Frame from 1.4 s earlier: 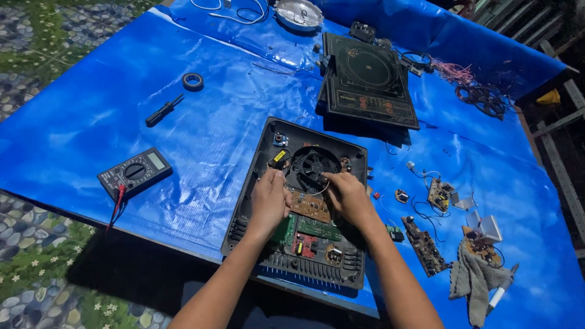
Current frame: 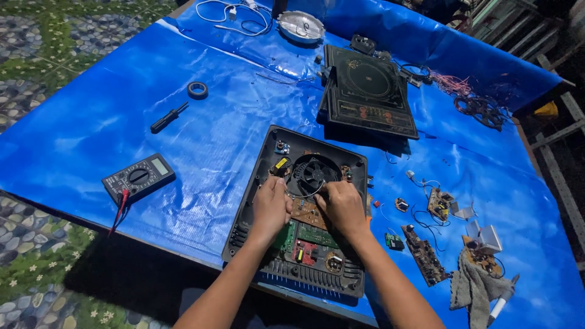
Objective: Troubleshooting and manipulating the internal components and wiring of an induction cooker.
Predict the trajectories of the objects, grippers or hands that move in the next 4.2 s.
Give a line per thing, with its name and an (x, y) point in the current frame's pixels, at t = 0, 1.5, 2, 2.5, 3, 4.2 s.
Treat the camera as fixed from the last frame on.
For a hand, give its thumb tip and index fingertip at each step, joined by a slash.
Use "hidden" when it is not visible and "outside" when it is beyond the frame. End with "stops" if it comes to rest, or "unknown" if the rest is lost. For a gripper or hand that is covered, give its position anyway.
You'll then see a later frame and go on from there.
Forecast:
thin white wire with connector: (306, 196) (306, 183) (308, 182) (306, 181) hidden hidden
left hand: (280, 182)/(289, 192) (275, 168)/(286, 179) (280, 164)/(291, 175) (279, 165)/(290, 175) (273, 163)/(285, 172) (273, 162)/(285, 173)

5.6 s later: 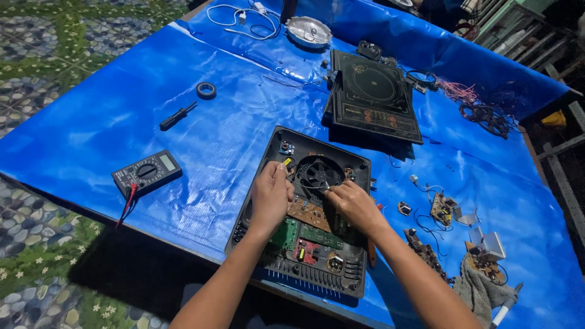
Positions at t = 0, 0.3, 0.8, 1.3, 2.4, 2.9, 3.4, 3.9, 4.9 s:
thin white wire with connector: (312, 187) (312, 186) (312, 188) (313, 189) (327, 190) (338, 194) (348, 198) (357, 201) (350, 189)
left hand: (279, 165)/(290, 176) (280, 165)/(291, 176) (278, 167)/(289, 177) (278, 167)/(289, 178) (306, 193)/(314, 203) (310, 198)/(318, 204) (292, 191)/(302, 195) (248, 189)/(245, 185) (292, 224)/(284, 207)
right hand: (331, 194)/(328, 193) (331, 194)/(329, 193) (331, 194)/(327, 193) (332, 197)/(329, 193) (328, 204)/(328, 192) (317, 212)/(317, 200) (328, 211)/(324, 208) (338, 212)/(334, 208) (339, 218)/(339, 214)

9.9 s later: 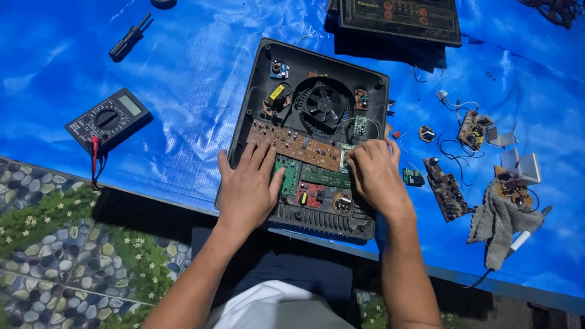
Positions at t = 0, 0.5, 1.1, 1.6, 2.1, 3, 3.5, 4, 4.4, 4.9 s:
left hand: (283, 167)/(274, 150) (284, 167)/(274, 150) (284, 167)/(274, 150) (280, 167)/(273, 152) (278, 165)/(269, 152) (274, 162)/(269, 148) (274, 161)/(267, 148) (275, 163)/(272, 146) (308, 160)/(308, 150) (316, 160)/(315, 160)
right hand: (349, 160)/(350, 158) (346, 164)/(345, 161) (350, 163)/(350, 160) (337, 166)/(335, 161) (336, 165)/(335, 161) (338, 163)/(336, 159) (337, 159)/(333, 152) (329, 154)/(326, 148) (328, 155)/(324, 152) (325, 158)/(323, 156)

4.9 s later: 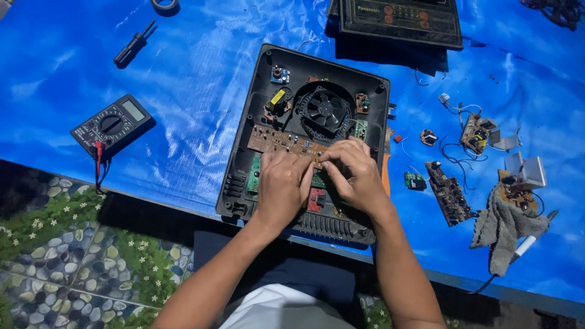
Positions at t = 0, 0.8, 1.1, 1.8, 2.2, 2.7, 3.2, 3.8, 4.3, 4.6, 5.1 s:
left hand: (314, 164)/(313, 164) (252, 149)/(257, 143) (261, 154)/(262, 141) (266, 158)/(262, 149) stops
right hand: (323, 162)/(321, 160) (332, 151)/(332, 148) (333, 152)/(333, 150) (334, 154)/(333, 151) (334, 156)/(333, 153) (335, 157)/(335, 154) (335, 156)/(336, 154) (335, 158)/(335, 156) stops

